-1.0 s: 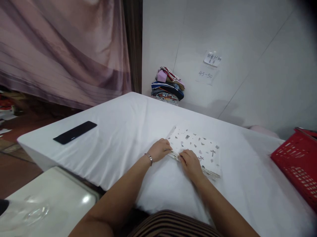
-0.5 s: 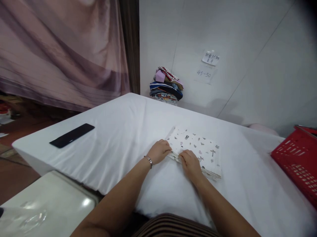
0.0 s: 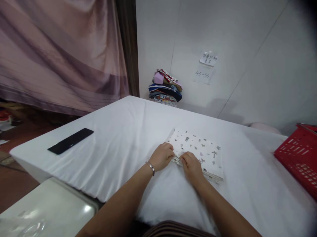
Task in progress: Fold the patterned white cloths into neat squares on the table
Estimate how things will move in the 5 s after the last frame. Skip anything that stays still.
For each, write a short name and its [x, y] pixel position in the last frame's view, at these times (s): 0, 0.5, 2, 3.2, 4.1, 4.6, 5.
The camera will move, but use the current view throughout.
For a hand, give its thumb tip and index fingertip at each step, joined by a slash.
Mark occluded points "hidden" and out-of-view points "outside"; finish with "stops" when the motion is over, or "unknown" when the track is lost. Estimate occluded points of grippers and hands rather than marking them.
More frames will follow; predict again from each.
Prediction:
left hand: [172, 156]/[175, 159] [174, 156]/[174, 159] [163, 149]/[162, 152] [180, 148]/[177, 140] [179, 149]/[176, 140] stops
right hand: [182, 158]/[181, 160] [182, 158]/[180, 160] [180, 162]/[176, 158] [184, 163]/[177, 161] [172, 131]/[173, 126] [195, 141]/[197, 134] [211, 144]/[214, 139]

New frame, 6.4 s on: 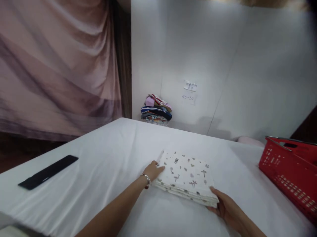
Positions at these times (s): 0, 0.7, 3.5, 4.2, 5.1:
folded white patterned cloth: [185, 176] [183, 174] [181, 185] [180, 187] [180, 187]
left hand: [163, 167]/[157, 164] [156, 179]/[157, 164] [165, 153]/[162, 152] [174, 166]/[169, 155] [178, 167]/[176, 158]
right hand: [210, 187]/[205, 188] [212, 196]/[212, 186] [201, 161]/[200, 163] [185, 171]/[188, 161] [177, 169]/[179, 159]

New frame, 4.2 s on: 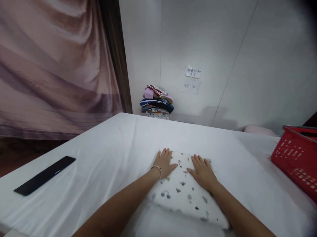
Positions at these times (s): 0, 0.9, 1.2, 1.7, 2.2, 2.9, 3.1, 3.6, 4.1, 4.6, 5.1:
folded white patterned cloth: [184, 186] [185, 187] [186, 183] [183, 181] [190, 185] [211, 186] [208, 185] [208, 184] [208, 184] [207, 185] [207, 180]
left hand: [177, 165]/[172, 152] [181, 166]/[178, 155] [181, 165]/[179, 154] [163, 158]/[158, 152] [167, 167]/[159, 159] [181, 168]/[177, 164] [181, 171]/[179, 169] stops
right hand: [189, 170]/[192, 158] [181, 168]/[183, 156] [197, 169]/[201, 158] [216, 185]/[220, 176] [220, 178]/[221, 161] [198, 162]/[199, 153] [196, 153]/[201, 147] [195, 152]/[200, 147] [200, 148]/[203, 144] [185, 156]/[188, 149] [211, 159]/[215, 151]

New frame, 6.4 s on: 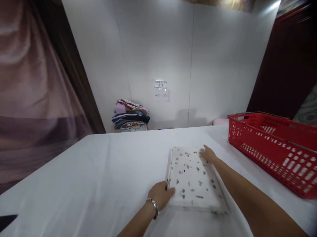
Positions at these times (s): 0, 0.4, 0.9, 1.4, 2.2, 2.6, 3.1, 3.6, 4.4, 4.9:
left hand: [173, 190]/[168, 195] [172, 186]/[170, 188] [173, 188]/[170, 187] [170, 188]/[169, 191] [172, 185]/[169, 187] [170, 183]/[170, 190] [169, 184]/[170, 191] [169, 183]/[171, 189] [171, 182]/[169, 189] [171, 181]/[168, 180]
right hand: [201, 152]/[203, 145] [180, 174]/[178, 164] [171, 155]/[175, 160] [172, 157]/[172, 160] [177, 157]/[169, 156] [175, 155]/[172, 158] [174, 156]/[170, 158] [166, 165]/[166, 157] [193, 168]/[193, 160] [213, 185]/[215, 179]

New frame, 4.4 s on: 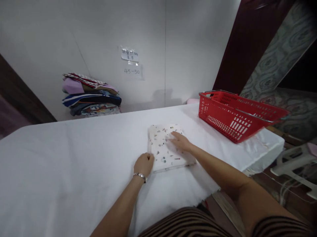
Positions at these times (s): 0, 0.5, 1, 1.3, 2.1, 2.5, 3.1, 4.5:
folded white patterned cloth: [169, 147] [170, 147] [169, 147] [171, 147] [172, 151] [171, 149] [174, 151] [183, 146]
left hand: [152, 155]/[151, 161] [152, 155]/[149, 155] [157, 157]/[153, 150] [160, 160]/[161, 154] unknown
right hand: [171, 140]/[171, 134] [186, 149]/[188, 145] [187, 154]/[186, 144] [183, 167]/[179, 153] [147, 137]/[149, 130] [154, 133]/[156, 126] [167, 131]/[170, 125] [191, 132]/[190, 127]

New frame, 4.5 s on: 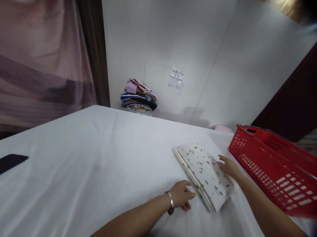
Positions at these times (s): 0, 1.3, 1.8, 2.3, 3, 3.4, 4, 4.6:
left hand: [197, 195]/[192, 186] [178, 153]/[176, 153] [178, 152]/[176, 152] [177, 151]/[177, 151] [176, 150]/[177, 152] [176, 151]/[176, 153] [177, 150]/[176, 151] [178, 147]/[178, 153]
right hand: [217, 162]/[217, 156] [184, 155]/[184, 157] [183, 157]/[183, 160] [178, 150]/[180, 151] [177, 152]/[178, 152] [180, 152]/[179, 152] [181, 152]/[179, 152] [180, 154]/[177, 154]

